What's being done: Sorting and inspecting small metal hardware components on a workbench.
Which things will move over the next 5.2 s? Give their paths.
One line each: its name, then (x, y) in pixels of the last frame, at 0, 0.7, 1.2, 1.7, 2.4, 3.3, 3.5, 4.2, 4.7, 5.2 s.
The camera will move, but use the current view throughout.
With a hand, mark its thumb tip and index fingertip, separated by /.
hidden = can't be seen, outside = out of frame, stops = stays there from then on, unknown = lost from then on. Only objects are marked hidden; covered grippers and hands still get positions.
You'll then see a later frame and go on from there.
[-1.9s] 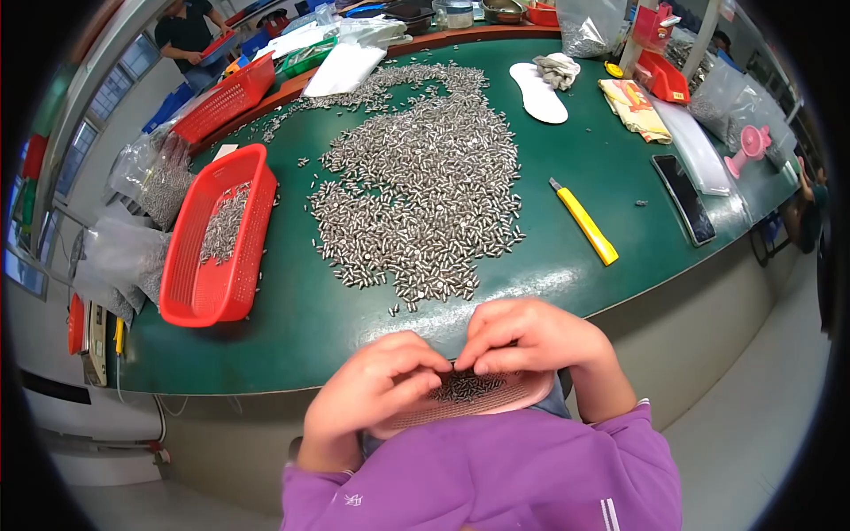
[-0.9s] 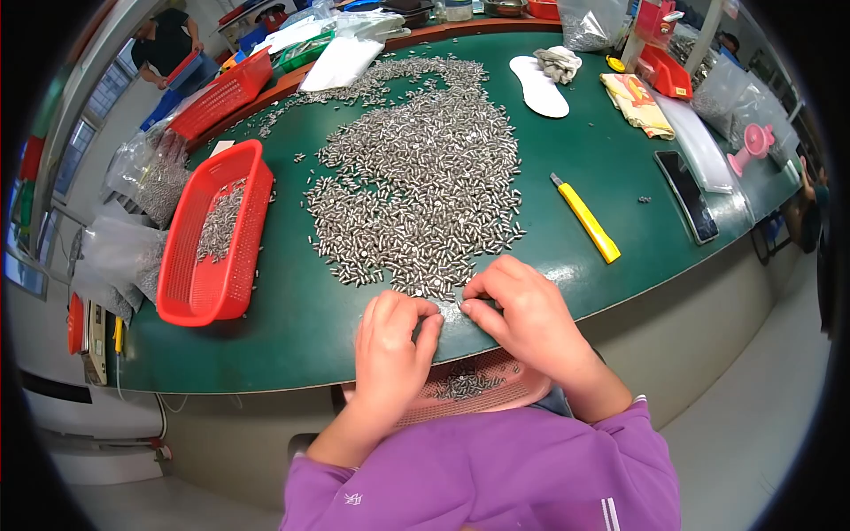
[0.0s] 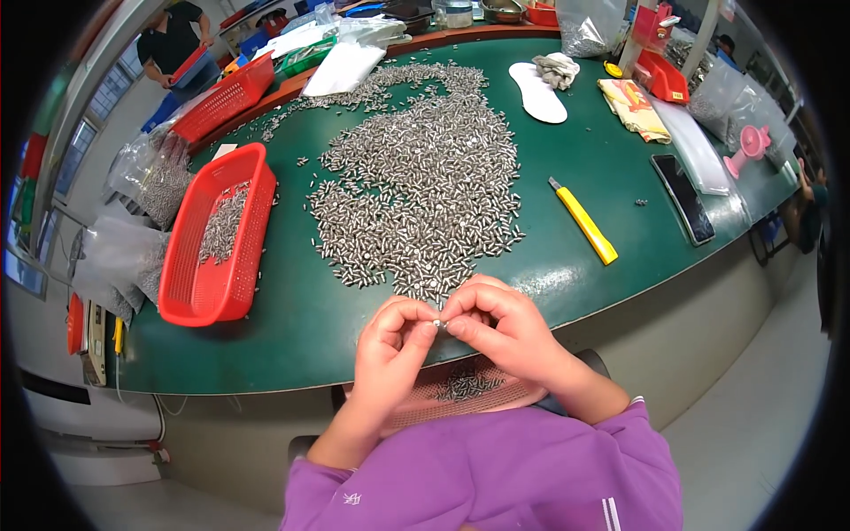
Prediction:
small silver metal pins: hidden hidden hidden hidden (433, 311) (460, 378) hidden hidden hidden hidden
small silver metal pins: hidden hidden hidden hidden hidden hidden hidden hidden (438, 318) (457, 373)
left hand: (432, 322)/(432, 317) (407, 332)/(402, 328) (404, 314)/(401, 307) (404, 320)/(398, 310) (418, 317)/(415, 313) (445, 375)/(451, 363) (418, 335)/(415, 326) (420, 314)/(411, 310) (425, 321)/(429, 310) (441, 377)/(447, 363)
right hand: (447, 324)/(444, 315) (455, 327)/(459, 317) (447, 309)/(453, 302) (451, 309)/(453, 304) (451, 310)/(451, 303) (471, 365)/(462, 361) (467, 320)/(465, 309) (453, 308)/(457, 303) (445, 317)/(444, 307) (468, 361)/(460, 355)

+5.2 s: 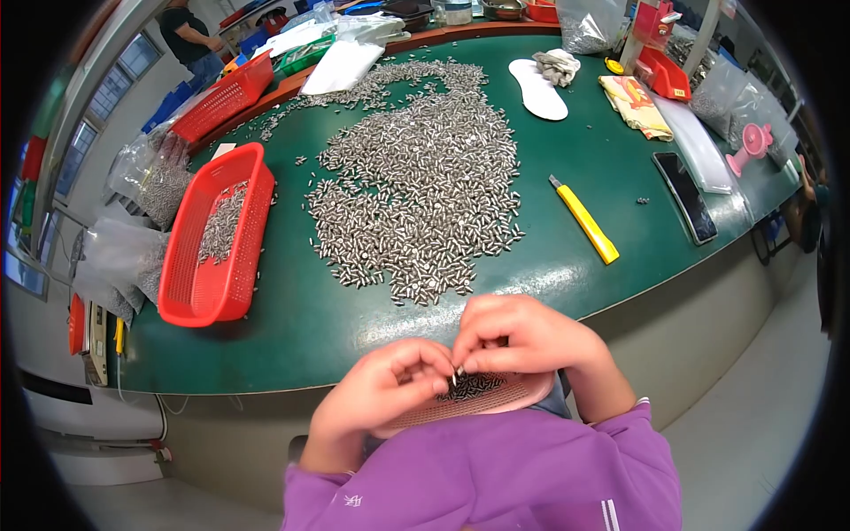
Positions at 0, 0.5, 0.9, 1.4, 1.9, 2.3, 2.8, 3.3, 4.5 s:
left hand: (439, 379)/(445, 365) (423, 314)/(418, 305) (437, 331)/(434, 325) (443, 329)/(434, 320) (431, 324)/(428, 314) (427, 319)/(426, 308) (430, 328)/(425, 310) (432, 316)/(428, 304) unknown
right hand: (466, 363)/(458, 357) (465, 300)/(469, 294) (466, 313)/(469, 307) (463, 317)/(470, 312) (447, 323)/(451, 315) (443, 321)/(446, 312) (446, 330)/(450, 320) (463, 301)/(464, 289) (445, 302)/(441, 300)

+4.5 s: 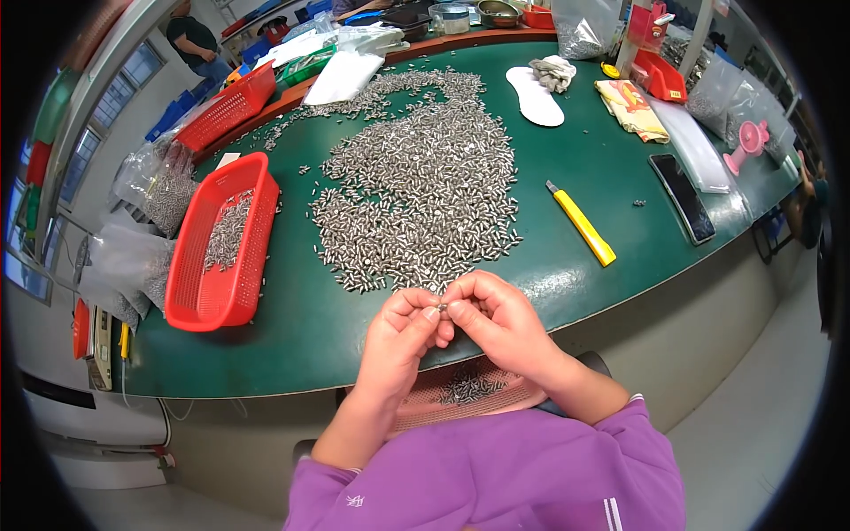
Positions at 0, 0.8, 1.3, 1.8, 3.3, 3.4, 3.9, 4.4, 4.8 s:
small silver metal pins: hidden hidden hidden (451, 312) (466, 371) hidden hidden hidden hidden
right hand: (446, 305)/(441, 304) (474, 296)/(474, 288) (460, 309)/(461, 300) (468, 311)/(465, 301) (469, 358)/(463, 343) (458, 339)/(452, 323) (456, 313)/(460, 302) (455, 309)/(459, 299) (448, 319)/(441, 308)

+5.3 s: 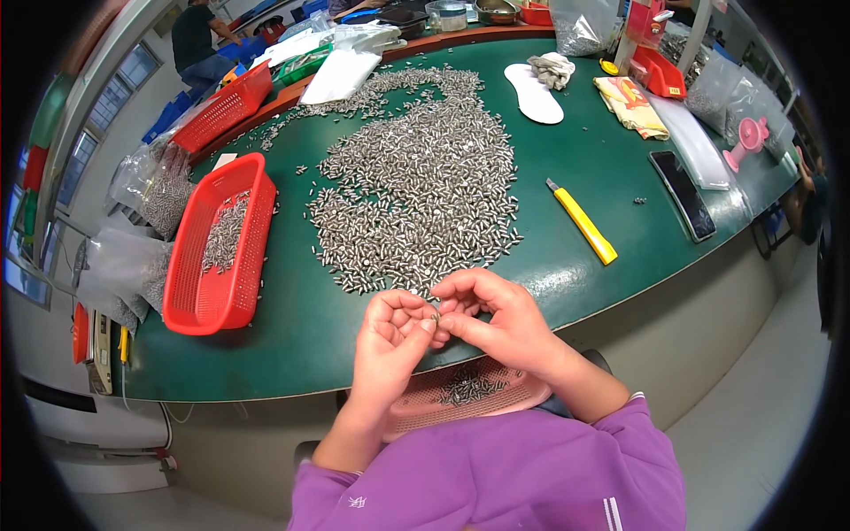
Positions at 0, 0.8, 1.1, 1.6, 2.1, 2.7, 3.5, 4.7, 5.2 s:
small silver metal pins: hidden hidden hidden (441, 310) (437, 315) (449, 344) (435, 324) hidden hidden
small silver metal pins: hidden hidden hidden hidden hidden hidden hidden (436, 297) (444, 319)
left hand: (428, 320)/(416, 298) (425, 320)/(421, 303) (430, 308)/(423, 300) (433, 312)/(427, 307) (426, 313)/(422, 297) (436, 337)/(424, 295) (431, 328)/(417, 292) (432, 310)/(425, 301) (436, 321)/(429, 317)
right hand: (440, 320)/(434, 290) (454, 306)/(455, 294) (450, 315)/(453, 303) (451, 306)/(455, 298) (440, 322)/(441, 303) (451, 350)/(437, 315) (440, 325)/(434, 312) (451, 302)/(448, 291) (455, 315)/(454, 310)

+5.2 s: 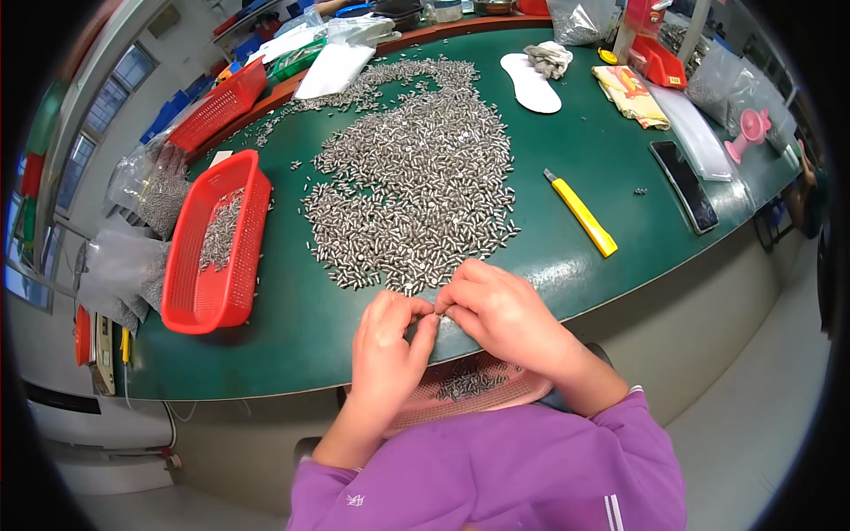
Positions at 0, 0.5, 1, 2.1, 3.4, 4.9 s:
small silver metal pins: hidden hidden hidden hidden (434, 306) (441, 325)
right hand: (451, 310)/(450, 305) (448, 316)/(452, 306) (449, 319)/(452, 307) (464, 325)/(456, 320) (454, 308)/(449, 299) (453, 323)/(450, 315)

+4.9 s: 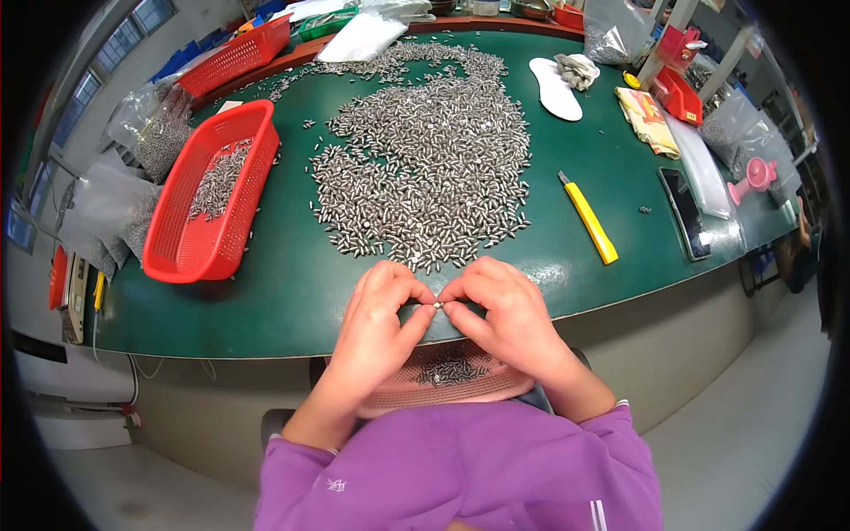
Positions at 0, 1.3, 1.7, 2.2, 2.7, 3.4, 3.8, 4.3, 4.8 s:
left hand: (429, 309)/(423, 299) (434, 273)/(426, 240) (460, 274)/(400, 202) (456, 285)/(419, 214) (423, 295)/(385, 232) (419, 320)/(411, 264) (413, 317)/(418, 264) (421, 321)/(419, 265) (419, 323)/(415, 268)
right hand: (452, 305)/(451, 296) (466, 266)/(456, 242) (428, 239)/(414, 191) (441, 307)/(412, 242) (487, 269)/(474, 244) (445, 314)/(447, 301) (445, 319)/(456, 308) stops

